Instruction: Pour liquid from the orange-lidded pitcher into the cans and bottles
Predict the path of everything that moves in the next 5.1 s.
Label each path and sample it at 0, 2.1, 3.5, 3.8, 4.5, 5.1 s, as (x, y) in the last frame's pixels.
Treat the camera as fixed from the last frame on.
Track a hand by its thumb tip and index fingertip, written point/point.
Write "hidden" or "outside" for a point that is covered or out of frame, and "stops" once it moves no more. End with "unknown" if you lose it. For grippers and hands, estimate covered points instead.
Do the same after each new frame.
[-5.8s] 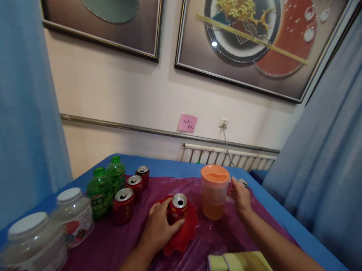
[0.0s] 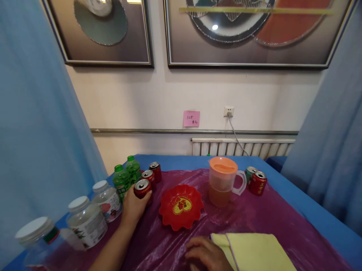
clear pitcher with orange lid: (222, 182) (220, 182) (213, 186) stops
red drink can: (143, 191) (181, 192) (183, 198) stops
left hand: (150, 190)/(139, 183) (181, 201)/(177, 185) (185, 212)/(181, 189) stops

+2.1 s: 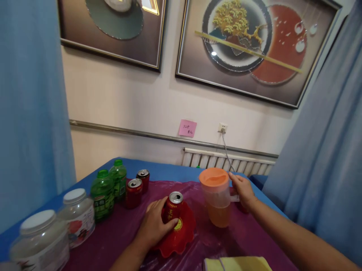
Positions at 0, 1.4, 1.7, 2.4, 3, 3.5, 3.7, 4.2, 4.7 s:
red drink can: (174, 207) (177, 214) stops
left hand: (174, 219)/(171, 198) (178, 231)/(175, 203) (178, 232)/(175, 203) stops
right hand: (229, 173)/(235, 185) (208, 174)/(223, 178) stops

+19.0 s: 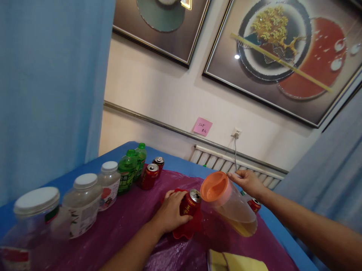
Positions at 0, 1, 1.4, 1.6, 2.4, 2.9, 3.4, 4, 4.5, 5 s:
clear pitcher with orange lid: (228, 204) (229, 205) (229, 205) (229, 205) (228, 205) (228, 205) (229, 205) (229, 206) (226, 205) (223, 195)
right hand: (227, 174)/(241, 183) (227, 175)/(243, 182) (227, 174)/(242, 183) (227, 174)/(242, 184) (227, 175)/(241, 183) (227, 175)/(242, 184) (227, 175)/(242, 184) (227, 175)/(242, 185) (226, 176)/(240, 186) (240, 175)/(243, 189)

